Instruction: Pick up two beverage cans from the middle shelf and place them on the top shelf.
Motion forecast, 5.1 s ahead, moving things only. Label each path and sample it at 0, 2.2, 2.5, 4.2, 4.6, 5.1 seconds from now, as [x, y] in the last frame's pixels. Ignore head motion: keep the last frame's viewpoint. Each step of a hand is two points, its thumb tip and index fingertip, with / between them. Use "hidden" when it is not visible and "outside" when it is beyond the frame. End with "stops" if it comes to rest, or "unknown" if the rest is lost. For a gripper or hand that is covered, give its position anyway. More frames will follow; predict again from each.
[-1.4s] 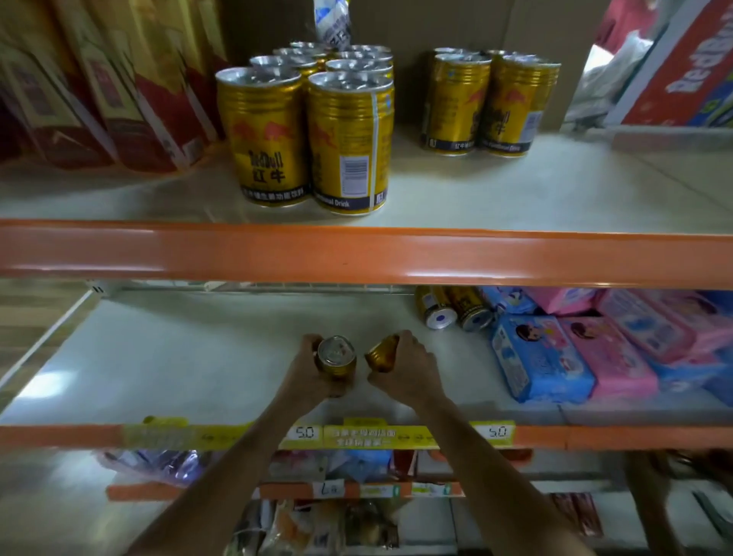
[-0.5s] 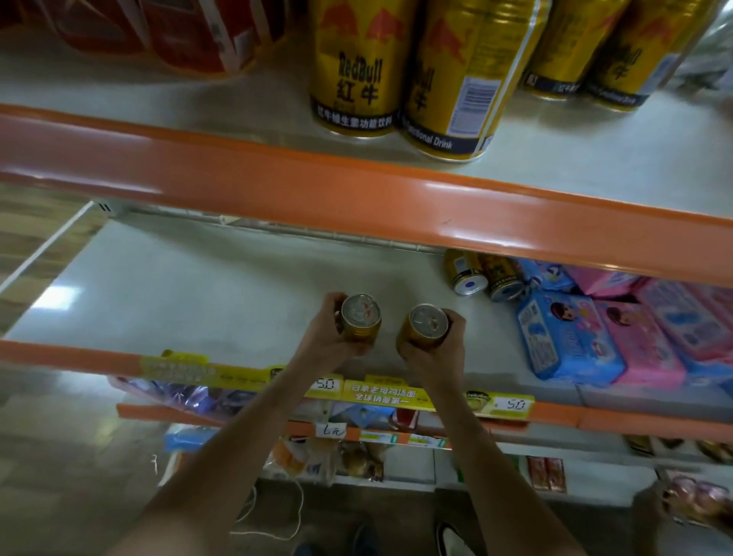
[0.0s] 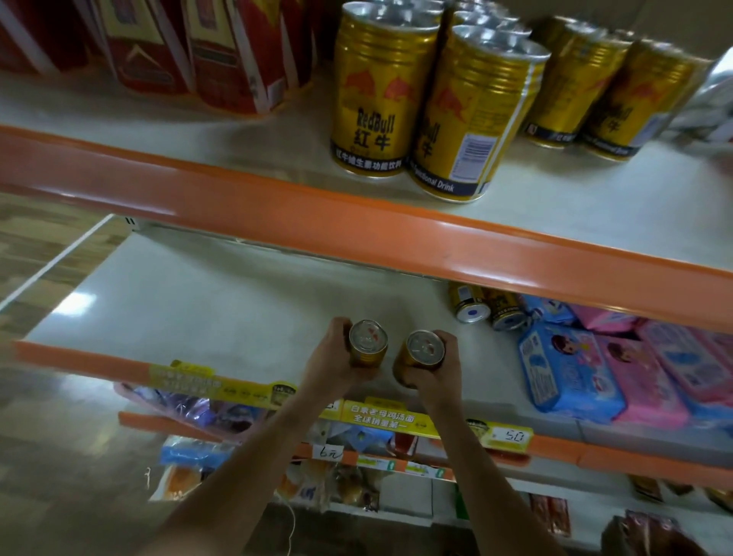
gold Red Bull can: [368, 343] hidden hidden outside outside outside
gold Red Bull can: [420, 355] hidden hidden outside outside outside

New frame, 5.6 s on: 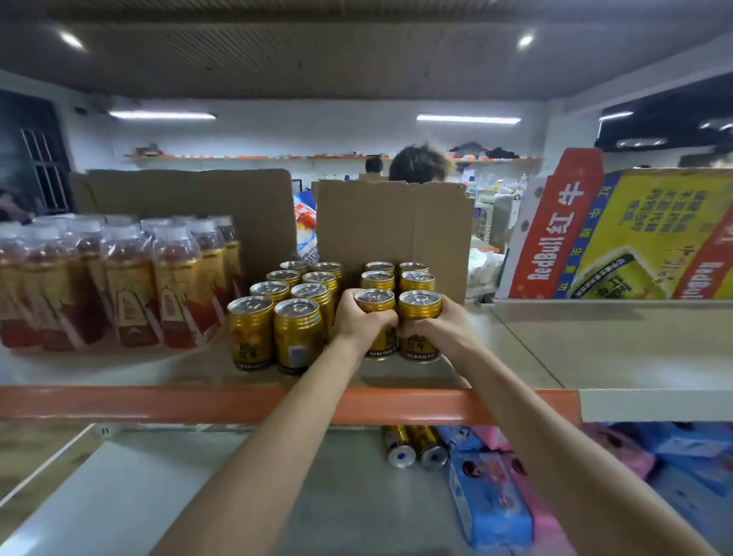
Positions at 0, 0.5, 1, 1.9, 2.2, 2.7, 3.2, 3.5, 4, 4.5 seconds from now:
left hand: [399, 319]/[372, 296] [398, 328]/[366, 296] [399, 325]/[365, 294] [397, 324]/[372, 292] [396, 324]/[369, 290] [395, 324]/[367, 291] [399, 325]/[368, 311] [393, 323]/[367, 315] [392, 321]/[380, 369] [354, 495]/[341, 527]
right hand: [400, 335]/[403, 310] [387, 333]/[422, 308] [401, 321]/[424, 294] [410, 320]/[422, 291] [410, 321]/[424, 291] [401, 327]/[422, 293] [409, 335]/[416, 310] [401, 336]/[418, 313] [443, 343]/[445, 337] [393, 544]/[380, 535]

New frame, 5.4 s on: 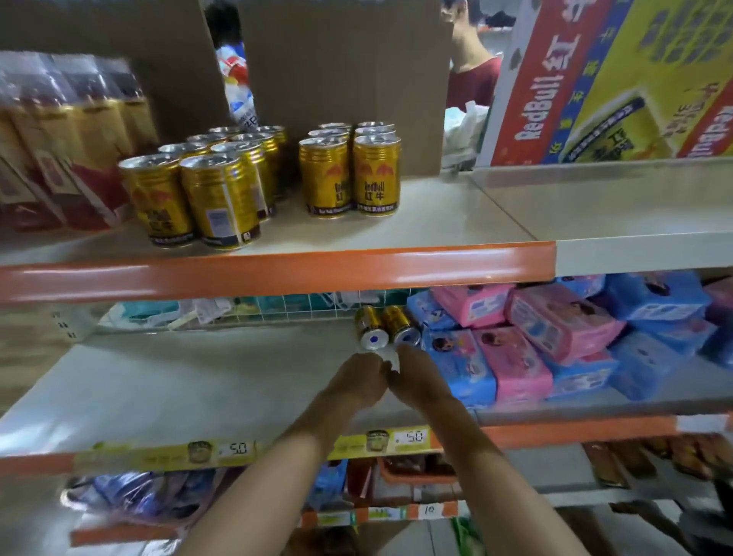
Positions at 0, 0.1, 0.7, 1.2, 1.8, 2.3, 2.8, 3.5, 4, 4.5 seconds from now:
gold Red Bull can: [371, 328] [371, 328] [369, 314] [339, 340] [296, 372] [283, 388] [284, 385] [289, 380] stops
gold Red Bull can: [401, 326] [401, 326] [394, 313] [372, 326] [350, 364] [352, 381] [351, 377] [347, 373] [352, 370] [344, 370]
left hand: [383, 362]/[377, 379] [380, 353]/[376, 368] [385, 331]/[385, 319] [343, 357]/[331, 327] [301, 401]/[285, 361] [302, 407]/[288, 374] [303, 401]/[281, 357] [313, 396]/[279, 361] [316, 388]/[287, 367] [312, 388]/[288, 365]
right hand: [390, 367]/[392, 355] [390, 359]/[389, 349] [392, 345]/[391, 324] [379, 338]/[390, 309] [343, 372]/[359, 347] [339, 404]/[360, 365] [333, 394]/[364, 359] [347, 396]/[349, 362] [333, 393]/[365, 353] [329, 387]/[349, 362]

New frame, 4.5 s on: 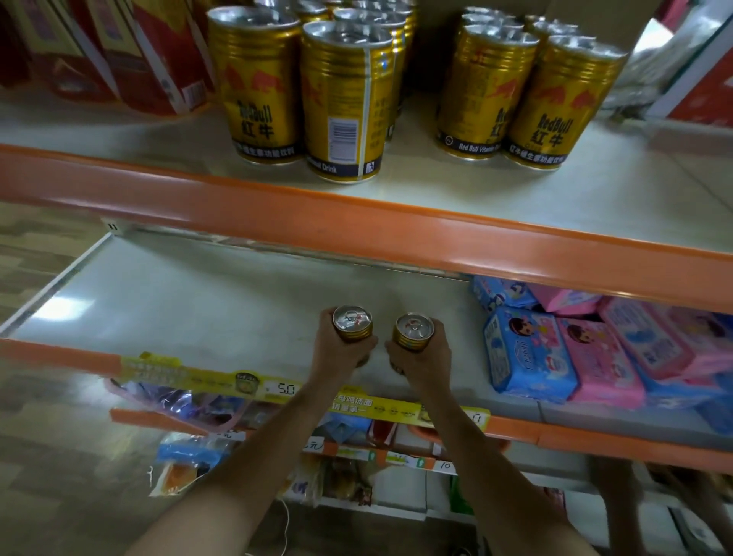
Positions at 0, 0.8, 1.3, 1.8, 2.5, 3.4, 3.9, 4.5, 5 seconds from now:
gold Red Bull can: [353, 329] [359, 392] [428, 448] [468, 265] [517, 99] [485, 122] [485, 118] [486, 118] [491, 119]
gold Red Bull can: [412, 337] [436, 423] [531, 465] [665, 330] [638, 126] [598, 136] [595, 130] [578, 132] [585, 130]
left hand: [371, 346]/[349, 316] [391, 397]/[363, 360] [506, 479]/[435, 383] [628, 283]/[479, 141] [652, 64]/[513, 16] [541, 125]/[467, 61] [530, 121]/[475, 47] [531, 115]/[465, 35] [545, 114]/[478, 38]
right hand: [390, 348]/[415, 327] [403, 427]/[436, 401] [475, 469]/[530, 427] [557, 333]/[657, 239] [565, 123]/[652, 57] [545, 170]/[612, 101] [541, 148]/[588, 83] [527, 160]/[586, 97] [542, 148]/[566, 101]

